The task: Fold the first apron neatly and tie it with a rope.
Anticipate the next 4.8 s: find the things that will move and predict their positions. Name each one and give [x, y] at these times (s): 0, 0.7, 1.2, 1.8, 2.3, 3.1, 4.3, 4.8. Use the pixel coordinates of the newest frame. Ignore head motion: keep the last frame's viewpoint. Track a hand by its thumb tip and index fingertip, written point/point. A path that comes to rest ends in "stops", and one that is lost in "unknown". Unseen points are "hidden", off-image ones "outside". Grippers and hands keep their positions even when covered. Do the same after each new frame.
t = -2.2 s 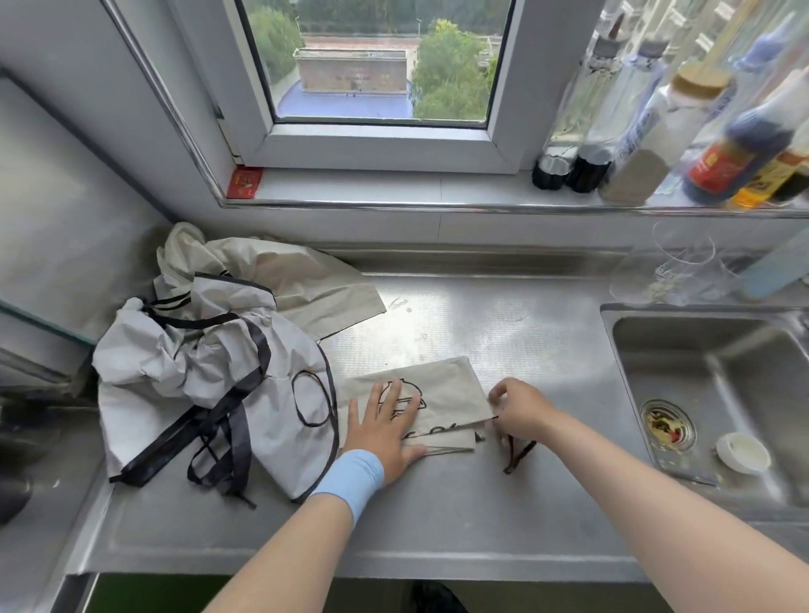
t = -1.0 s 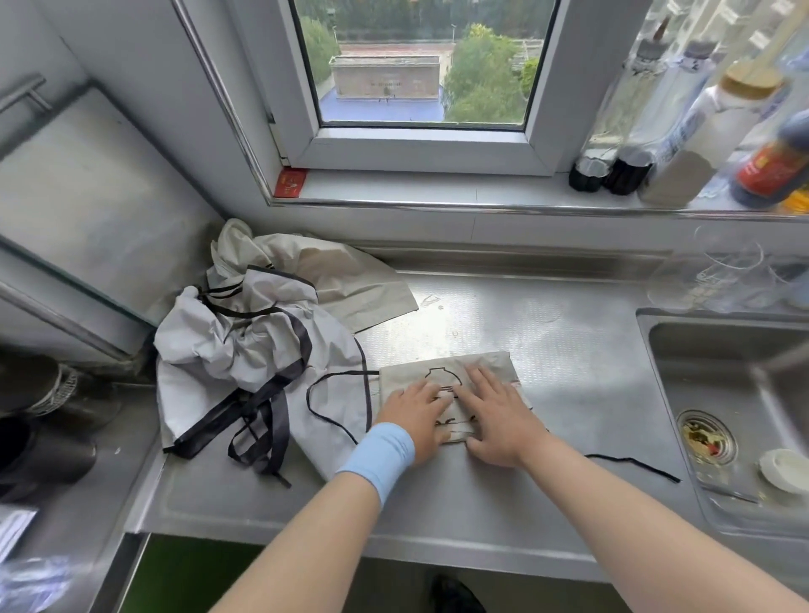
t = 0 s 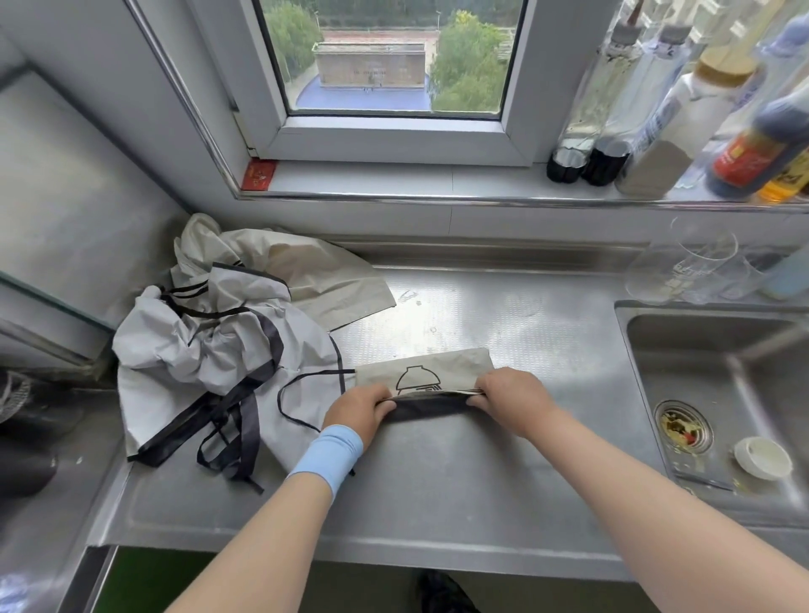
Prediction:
beige printed apron with black ties: [426, 384] [432, 383] [425, 382] [415, 374] [420, 381] [426, 373] [397, 351] [332, 343]
left hand: [392, 401]/[388, 406] [405, 417]/[434, 390] [399, 419]/[410, 391] [379, 376]/[377, 371] [370, 395]/[392, 388] [386, 373]/[406, 367] [392, 382]/[401, 364] [340, 342]/[359, 320]
right hand: [468, 394]/[485, 396] [519, 377]/[499, 362] [475, 402]/[473, 395] [461, 355]/[463, 357] [476, 388]/[459, 384] [453, 362]/[442, 352] [446, 327]/[419, 316] [367, 312]/[357, 301]

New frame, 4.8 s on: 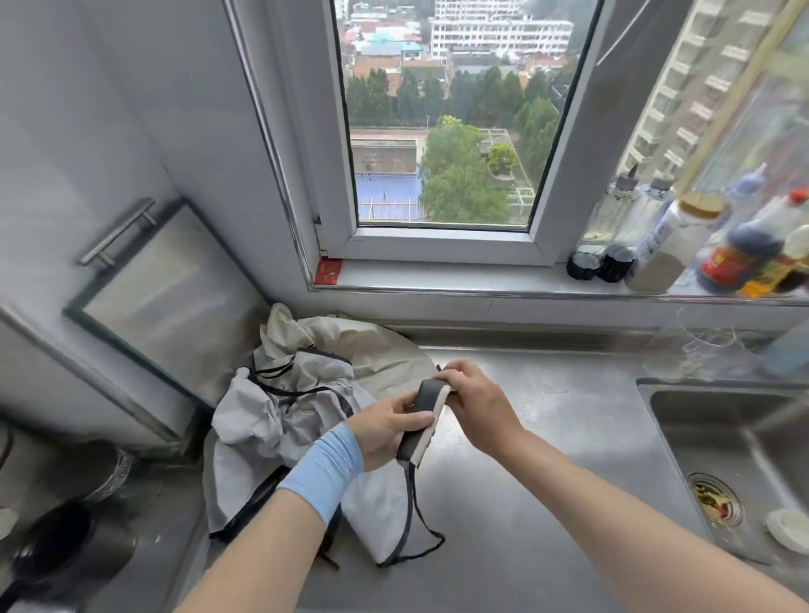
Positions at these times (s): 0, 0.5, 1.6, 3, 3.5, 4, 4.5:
beige printed apron with black ties: [422, 421] [415, 397] [406, 290] [394, 321] [402, 345] [451, 383] [446, 393]
left hand: [437, 421]/[447, 401] [432, 407]/[443, 388] [423, 282]/[430, 300] [385, 308]/[404, 314] [397, 331]/[416, 341] [444, 367]/[456, 377] [436, 377]/[436, 386]
right hand: [447, 393]/[437, 384] [409, 379]/[409, 384] [432, 332]/[425, 330] [404, 382]/[392, 380] [441, 368]/[446, 383] [452, 338]/[451, 342] [475, 394]/[469, 397]

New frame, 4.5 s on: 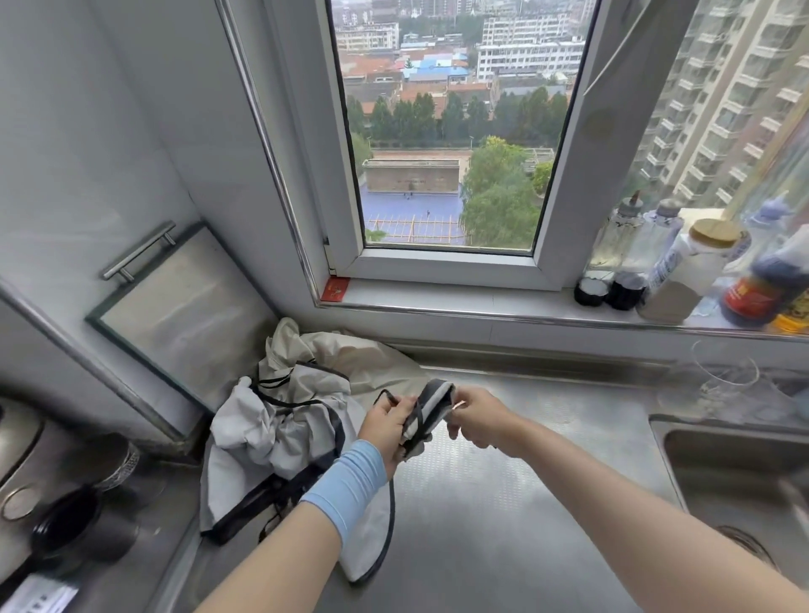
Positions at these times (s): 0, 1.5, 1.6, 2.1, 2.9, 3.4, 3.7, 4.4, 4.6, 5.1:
beige printed apron with black ties: [425, 415] [452, 528] [451, 528] [427, 527] [424, 522] [421, 526] [423, 525] [421, 529] [424, 525] [426, 520]
left hand: [415, 397]/[417, 406] [451, 512]/[449, 523] [447, 514]/[446, 523] [425, 507]/[430, 509] [426, 513]/[427, 511] [416, 510]/[420, 513] [414, 512]/[417, 512] [413, 506]/[404, 496] [411, 519]/[412, 514] [397, 519]/[402, 525]
right hand: [453, 418]/[447, 420] [480, 517]/[467, 513] [473, 529]/[470, 511] [438, 507]/[430, 512] [431, 493]/[420, 497] [417, 493]/[412, 490] [420, 497]/[421, 502] [428, 507]/[431, 519] [420, 506]/[415, 515] [420, 503]/[417, 516]

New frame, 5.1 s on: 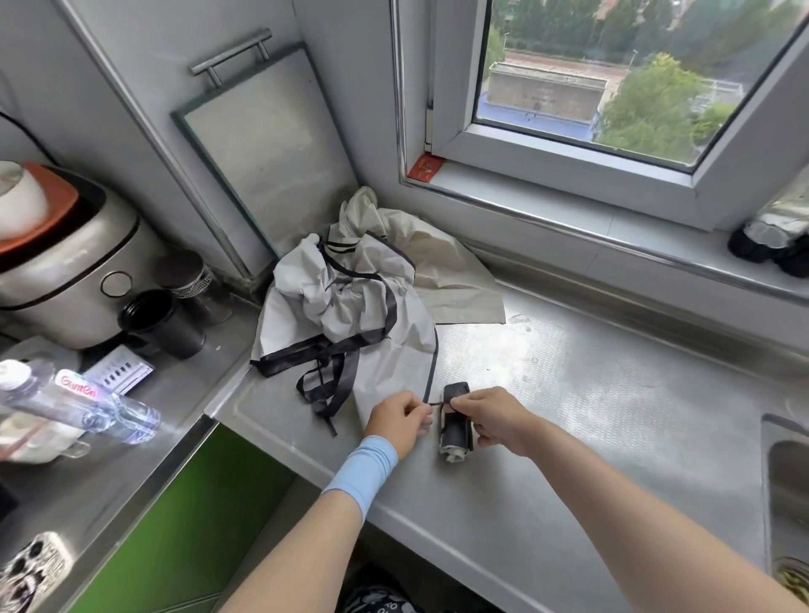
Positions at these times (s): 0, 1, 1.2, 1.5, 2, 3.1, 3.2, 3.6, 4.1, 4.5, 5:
beige printed apron with black ties: [455, 422] [460, 422] [459, 423] [460, 423] [458, 436] [475, 443] [482, 443] [494, 453] [507, 439] [515, 445] [522, 448]
left hand: [427, 411]/[429, 418] [434, 409]/[424, 429] [431, 409]/[428, 426] [451, 405]/[436, 429] [454, 429]/[440, 442] [477, 464]/[472, 415] [485, 464]/[484, 425] [482, 440]/[473, 447] [482, 431]/[478, 442] [522, 421]/[520, 429] [523, 419]/[523, 426]
right hand: [454, 404]/[448, 415] [484, 412]/[490, 424] [482, 412]/[485, 424] [469, 407]/[481, 417] [466, 409]/[471, 408] [486, 451]/[480, 444] [494, 448]/[488, 447] [513, 445]/[510, 450] [523, 437]/[531, 443] [535, 437]/[530, 430] [531, 424]/[539, 436]

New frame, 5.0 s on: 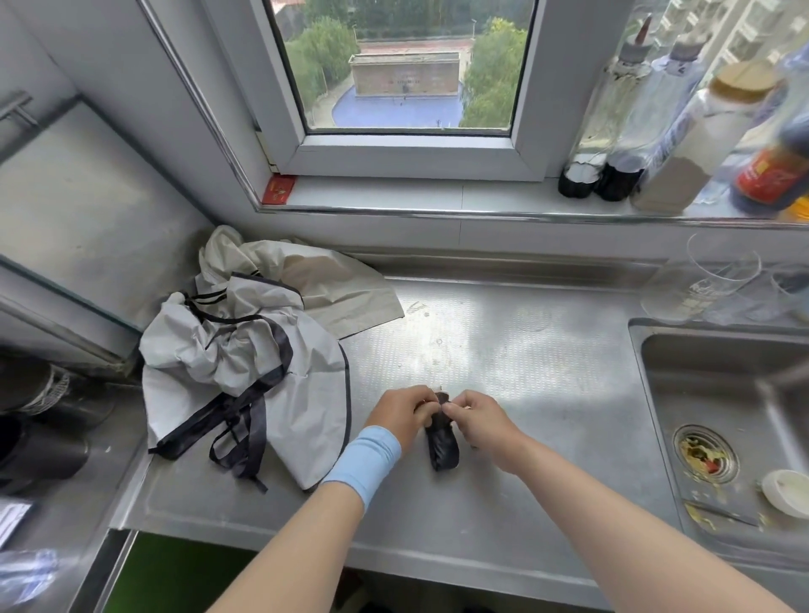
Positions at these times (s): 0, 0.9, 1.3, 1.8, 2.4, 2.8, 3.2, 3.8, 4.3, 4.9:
beige printed apron with black ties: [441, 432] [448, 416] [445, 409] [444, 431] [451, 424] [447, 433] [447, 429] [460, 426] [466, 425] [469, 427]
left hand: [435, 405]/[437, 411] [446, 409]/[444, 427] [447, 410]/[451, 416] [458, 421]/[445, 418] [443, 413]/[447, 424] [442, 420]/[452, 428] [443, 408]/[443, 426] [432, 412]/[444, 421] [432, 422]/[445, 423] [447, 420]/[466, 415]
right hand: [444, 406]/[453, 415] [456, 410]/[460, 407] [451, 416]/[463, 431] [462, 384]/[456, 394] [457, 420]/[461, 423] [451, 426]/[443, 408] [445, 423]/[447, 424] [473, 420]/[482, 424] [490, 432]/[480, 437] [490, 419]/[459, 397]

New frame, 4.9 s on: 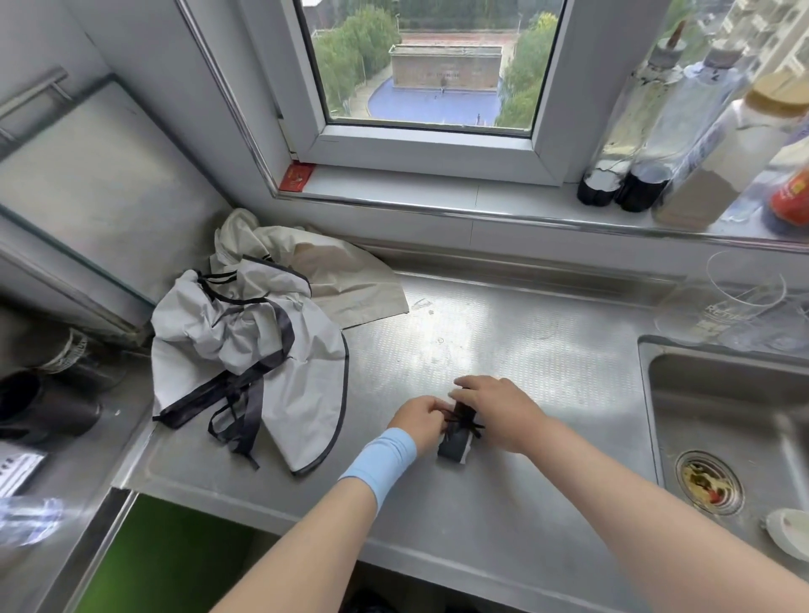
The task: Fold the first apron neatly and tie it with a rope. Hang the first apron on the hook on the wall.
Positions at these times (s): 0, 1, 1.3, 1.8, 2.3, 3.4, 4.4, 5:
beige printed apron with black ties: [459, 428] [262, 231] [81, 47] outside hidden outside hidden hidden
left hand: [437, 419]/[457, 416] [272, 250]/[279, 221] [112, 85]/[116, 45] outside unknown
right hand: [481, 422]/[453, 397] [272, 201]/[280, 208] [105, 4]/[132, 28] outside unknown

